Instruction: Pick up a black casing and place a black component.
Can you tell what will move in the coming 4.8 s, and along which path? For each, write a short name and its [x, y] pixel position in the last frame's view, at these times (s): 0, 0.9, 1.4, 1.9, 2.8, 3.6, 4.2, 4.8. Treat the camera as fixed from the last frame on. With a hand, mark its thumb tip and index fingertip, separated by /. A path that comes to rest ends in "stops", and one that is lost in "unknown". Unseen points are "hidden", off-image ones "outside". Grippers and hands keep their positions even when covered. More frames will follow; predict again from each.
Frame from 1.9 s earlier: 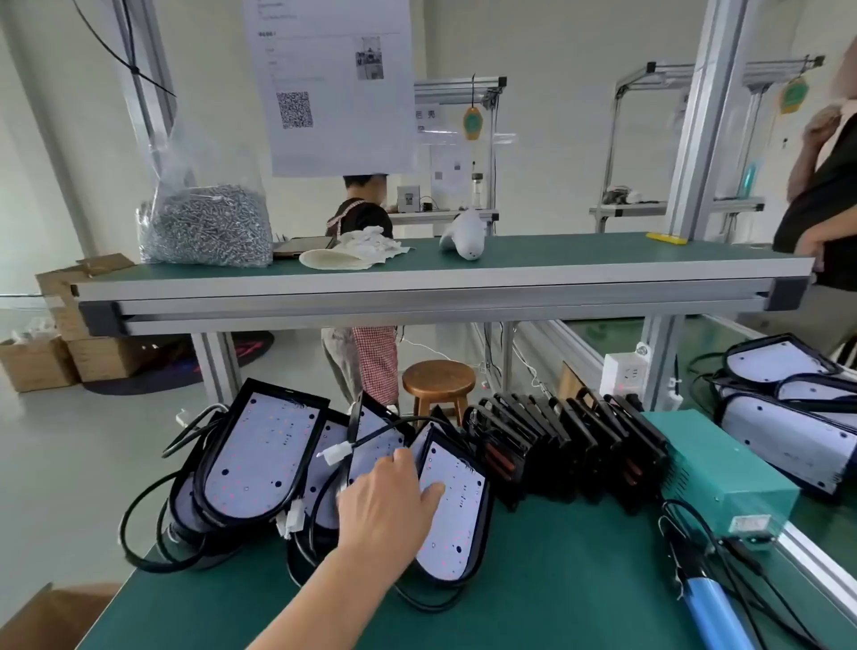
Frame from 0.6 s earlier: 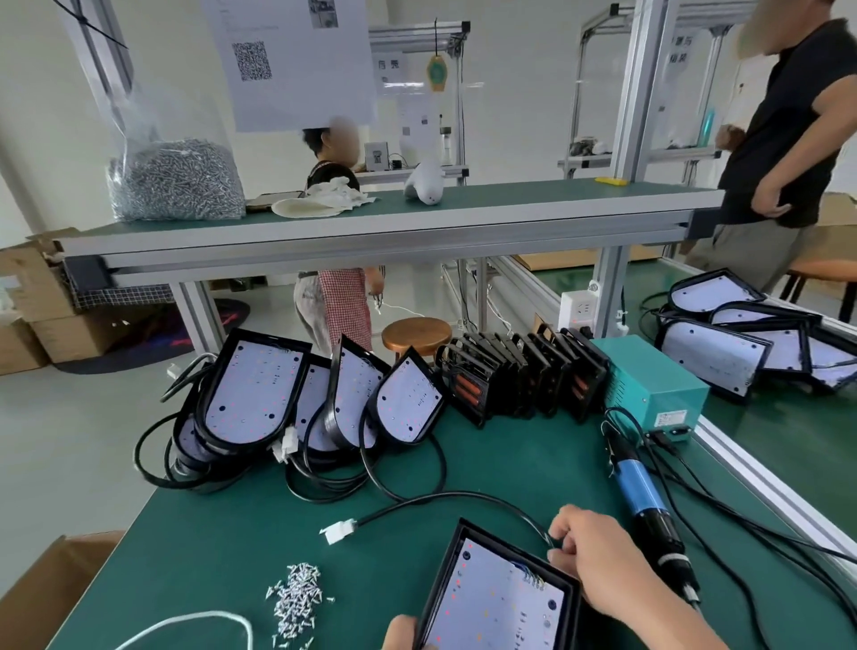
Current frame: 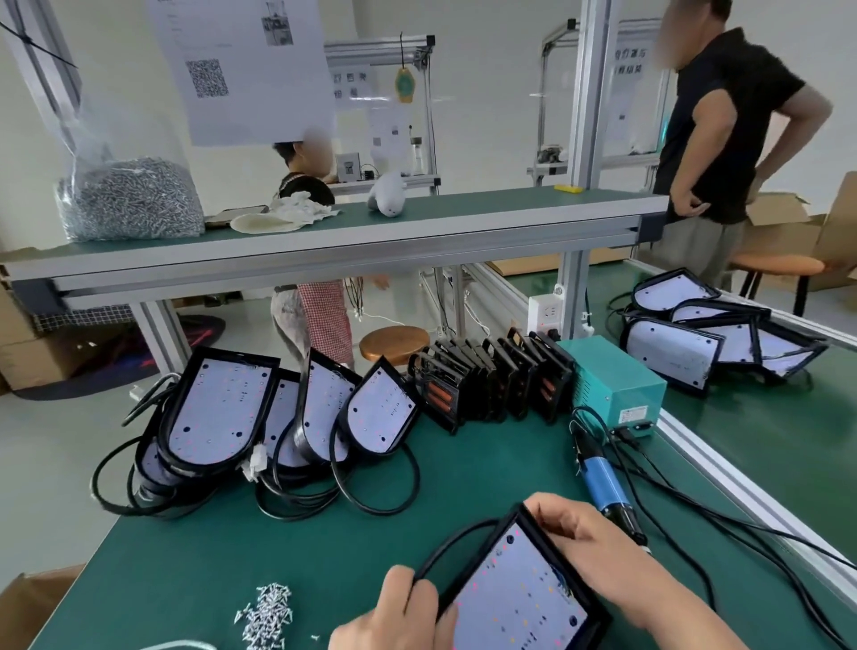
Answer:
black casing with white LED board and cable: [520, 600] hidden hidden [441, 571] [448, 610] [450, 590] [453, 628] [451, 618]
black component with two orange strips: [437, 393] [437, 393] [443, 392] [520, 404] [450, 582] [452, 570] [454, 586] [450, 576]
right hand: [522, 532]/[512, 544] [455, 398]/[473, 394] [467, 388]/[470, 399] [552, 368]/[554, 380] [410, 505]/[426, 521] [448, 538]/[438, 505] [455, 549]/[444, 523] [449, 537]/[439, 514]

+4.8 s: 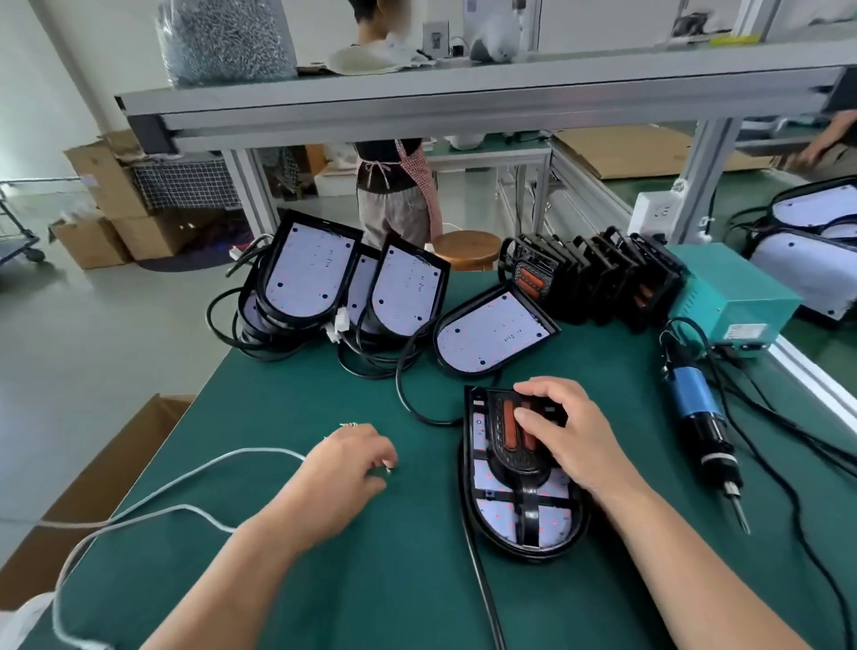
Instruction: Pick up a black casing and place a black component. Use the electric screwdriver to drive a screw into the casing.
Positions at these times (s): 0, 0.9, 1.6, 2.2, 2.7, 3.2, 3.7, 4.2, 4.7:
black casing with white LED board and cable: [522, 472] [544, 476] [544, 476] [544, 476] [544, 476] [544, 476] [544, 476] [544, 476] [528, 476]
black component with two orange strips: [521, 442] [536, 409] [536, 409] [536, 409] [536, 409] [536, 409] [536, 409] [536, 409] [527, 440]
blue and black electric screwdriver: [695, 399] [692, 400] [710, 387] [737, 302] [749, 310] [749, 322] [760, 334] [749, 313] [674, 289]
small silver screw: [388, 468] hidden hidden [564, 443] [557, 431] [558, 435] [558, 425] [555, 413] [570, 409]
left hand: [382, 472]/[397, 462] [416, 431]/[442, 424] [518, 424]/[519, 420] [555, 443]/[563, 441] [557, 443]/[559, 431] [552, 443]/[556, 432] [543, 435]/[554, 432] [507, 423]/[480, 366] [549, 446]/[497, 434]
right hand: [518, 415]/[513, 392] [670, 410]/[722, 404] [737, 336]/[666, 355] [730, 238]/[716, 233] [736, 252]/[748, 260] [736, 262]/[750, 271] [754, 272]/[756, 295] [746, 254]/[751, 274] [646, 251]/[660, 264]

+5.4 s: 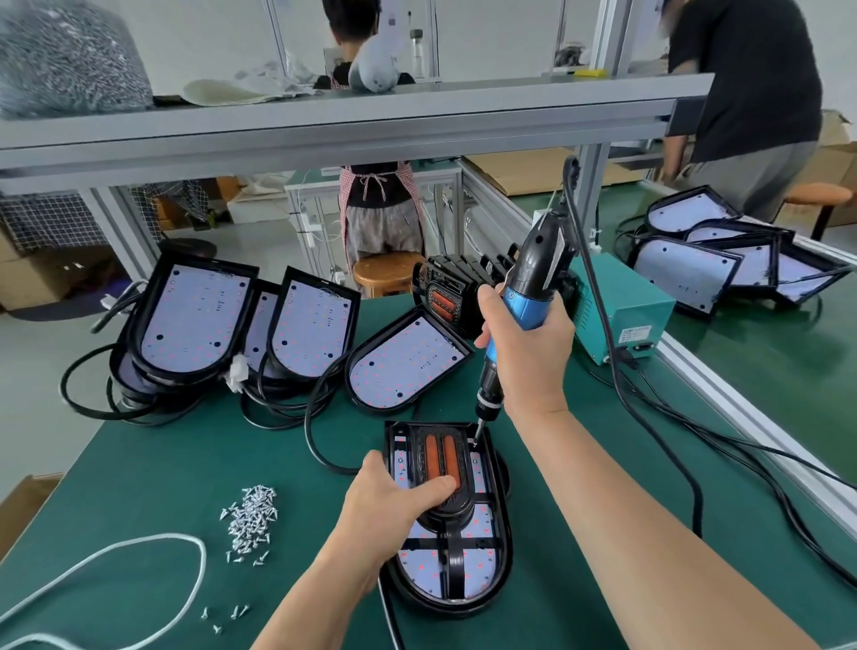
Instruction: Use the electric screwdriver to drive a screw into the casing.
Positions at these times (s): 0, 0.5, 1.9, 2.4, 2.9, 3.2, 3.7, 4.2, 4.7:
blue and black electric screwdriver: [520, 312] [509, 319] [618, 411] [621, 424] [621, 423] [618, 425] [603, 379] [610, 379] [619, 386]
small silver screw: hidden hidden hidden hidden hidden hidden [431, 501] [445, 503] [453, 504]
left hand: [452, 476]/[411, 470] [455, 477]/[412, 467] [455, 474]/[400, 460] [255, 521]/[260, 527] [262, 539]/[260, 548] [283, 506]/[293, 500] [428, 519]/[433, 502] [444, 521]/[446, 507] [449, 514]/[451, 511]
right hand: [485, 289]/[500, 298] [469, 303]/[491, 311] [645, 365]/[598, 380] [647, 374]/[601, 388] [648, 377]/[602, 390] [644, 376]/[599, 390] [598, 320]/[596, 342] [594, 320]/[595, 337] [603, 330]/[611, 353]

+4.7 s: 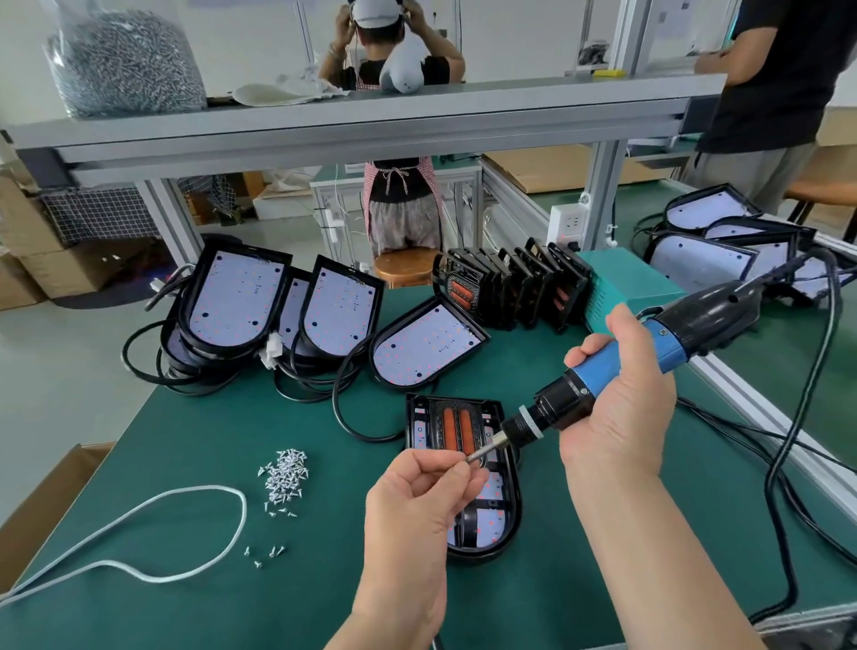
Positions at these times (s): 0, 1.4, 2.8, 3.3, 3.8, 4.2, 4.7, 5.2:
black casing with white LED board and cable: [465, 476] [464, 475] [466, 476] [463, 472] [462, 478] [455, 463] stops
blue and black electric screwdriver: [621, 359] [586, 367] [534, 375] [620, 375] [636, 421] stops
small silver screw: [467, 460] [506, 485] hidden hidden hidden hidden hidden hidden
left hand: [463, 471]/[466, 466] [468, 460]/[432, 451] [471, 459]/[436, 450] [447, 446]/[404, 424] [478, 608]/[453, 612] [469, 552]/[450, 585] [379, 548]/[376, 556] [282, 541]/[282, 539]
right hand: [608, 308]/[615, 330] [551, 331]/[562, 341] [489, 355]/[495, 352] [604, 325]/[596, 341] [644, 373]/[615, 386] stops

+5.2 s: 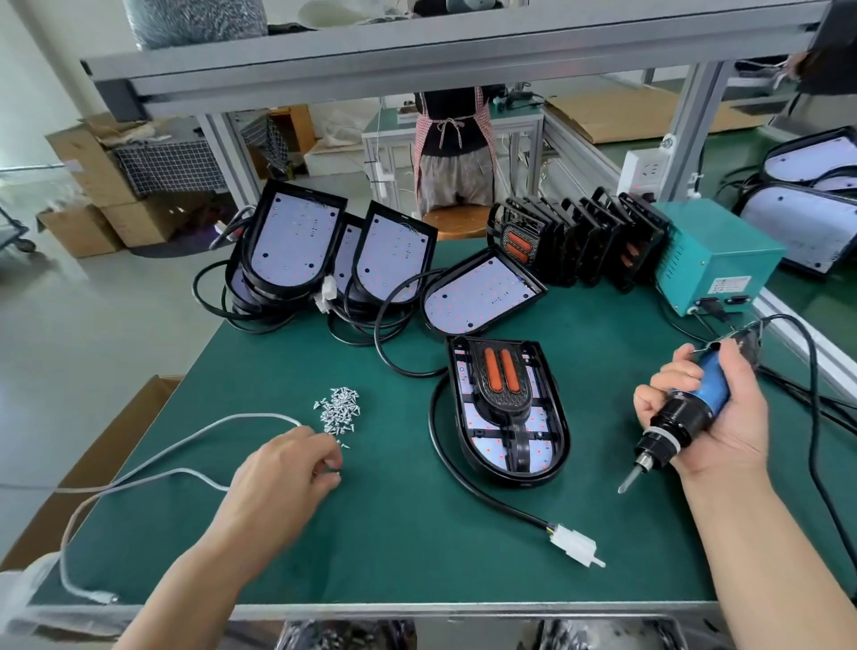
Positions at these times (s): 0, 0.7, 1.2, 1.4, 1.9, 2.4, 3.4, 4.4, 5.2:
black component with two orange strips: [503, 383] [503, 383] [503, 383] [503, 383] [503, 383] [503, 383] [482, 368] [498, 382] [501, 383]
blue and black electric screwdriver: [706, 389] [700, 311] [666, 276] [658, 276] [650, 283] [601, 285] [531, 291] [577, 220] [636, 340]
small silver screw: hidden hidden [508, 381] [505, 388] [495, 383] [492, 410] [475, 417] hidden hidden
left hand: [337, 469]/[337, 466] [506, 424]/[497, 406] [512, 393]/[506, 380] [509, 402]/[503, 390] [494, 395]/[493, 361] [456, 360]/[439, 380] [481, 374]/[440, 400] [475, 371]/[443, 405] [462, 368]/[450, 396]
right hand: [722, 337]/[687, 351] [713, 249]/[687, 267] [666, 214]/[647, 237] [654, 215]/[640, 237] [645, 232]/[643, 250] [574, 239]/[586, 258] [491, 261]/[506, 270] [528, 186]/[533, 185] [657, 297]/[619, 309]

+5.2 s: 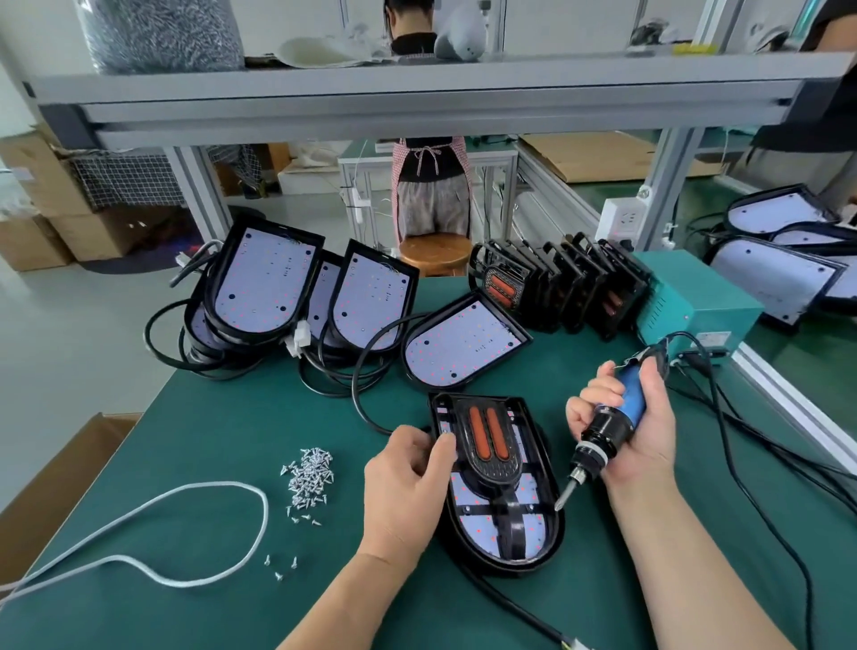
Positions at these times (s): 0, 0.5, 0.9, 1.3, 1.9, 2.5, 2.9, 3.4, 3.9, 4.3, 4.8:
blue and black electric screwdriver: [627, 399] [617, 395] [619, 398] [630, 380] [620, 316] [605, 302] [624, 299] [627, 316] [609, 275] [527, 279] [514, 288]
small silver screw: hidden hidden hidden hidden hidden [442, 417] [448, 418] [446, 412] [472, 393] [455, 398] [448, 406]
left hand: [447, 430]/[434, 461] [439, 429]/[436, 439] [326, 490]/[333, 494] [294, 498]/[306, 506] [450, 428]/[442, 430] [453, 435]/[451, 416] [448, 439]/[454, 423] [452, 429]/[455, 418] [476, 440]/[430, 435] [489, 442]/[471, 447] [488, 443]/[470, 451]
right hand: [647, 355]/[609, 366] [639, 353]/[602, 364] [638, 355]/[601, 368] [648, 335]/[607, 347] [630, 253]/[602, 274] [604, 242]/[586, 261] [630, 230]/[605, 252] [630, 243]/[623, 271] [594, 216]/[601, 238] [498, 241]/[510, 262] [483, 254]/[495, 269]

